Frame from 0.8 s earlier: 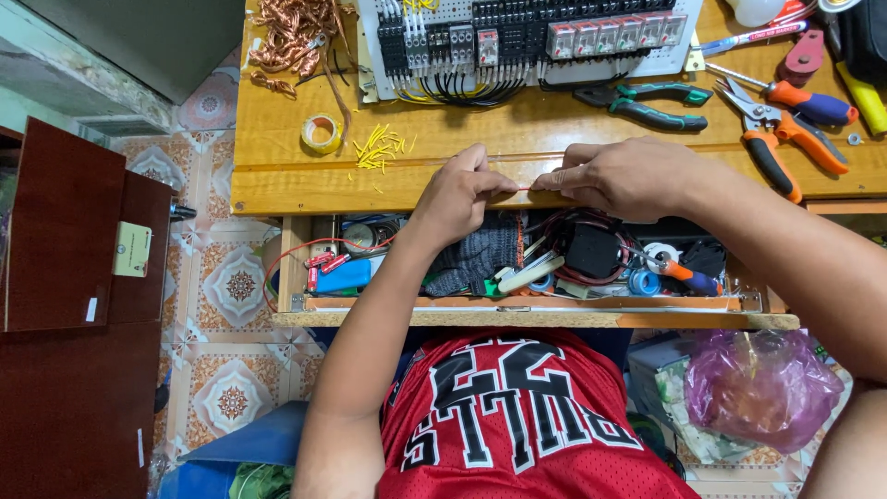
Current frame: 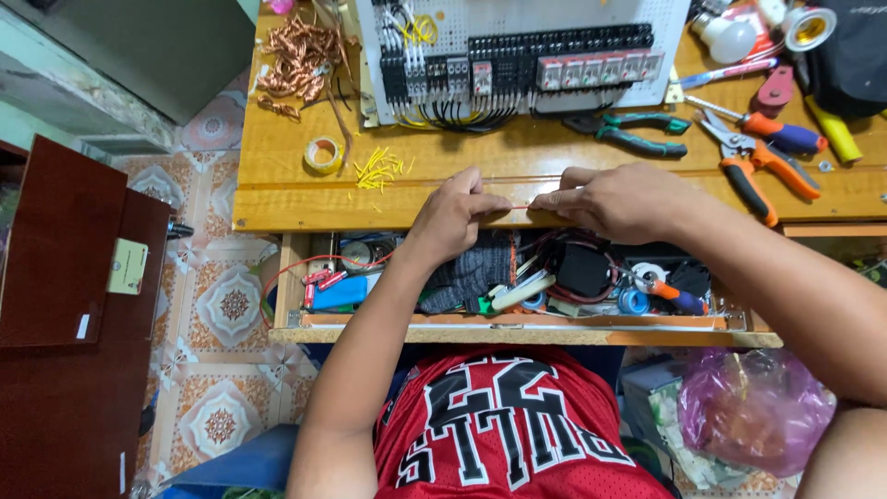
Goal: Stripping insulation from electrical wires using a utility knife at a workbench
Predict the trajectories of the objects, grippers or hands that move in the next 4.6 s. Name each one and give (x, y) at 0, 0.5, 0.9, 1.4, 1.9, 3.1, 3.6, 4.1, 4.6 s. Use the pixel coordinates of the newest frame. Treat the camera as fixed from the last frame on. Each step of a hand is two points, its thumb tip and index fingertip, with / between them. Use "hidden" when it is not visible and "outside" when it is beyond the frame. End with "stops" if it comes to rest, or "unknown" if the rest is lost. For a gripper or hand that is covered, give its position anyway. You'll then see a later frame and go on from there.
thin red wire: (377, 262) (396, 247) (396, 241) (397, 240) (397, 241) (392, 243) (387, 247) (383, 259) (444, 224)
left hand: (482, 207)/(508, 212) (491, 208)/(519, 211) (490, 209)/(521, 212) (489, 209)/(521, 212) (489, 209)/(518, 213) (470, 218)/(521, 206) (471, 217)/(520, 206) (495, 216)/(518, 188) (606, 181)/(598, 185)
right hand: (564, 215)/(539, 207) (564, 212)/(541, 206) (569, 210)/(541, 204) (581, 209)/(550, 204) (590, 210)/(558, 204) (616, 209)/(580, 197) (639, 211)/(606, 196) (687, 173)/(670, 127) (709, 143)/(727, 84)

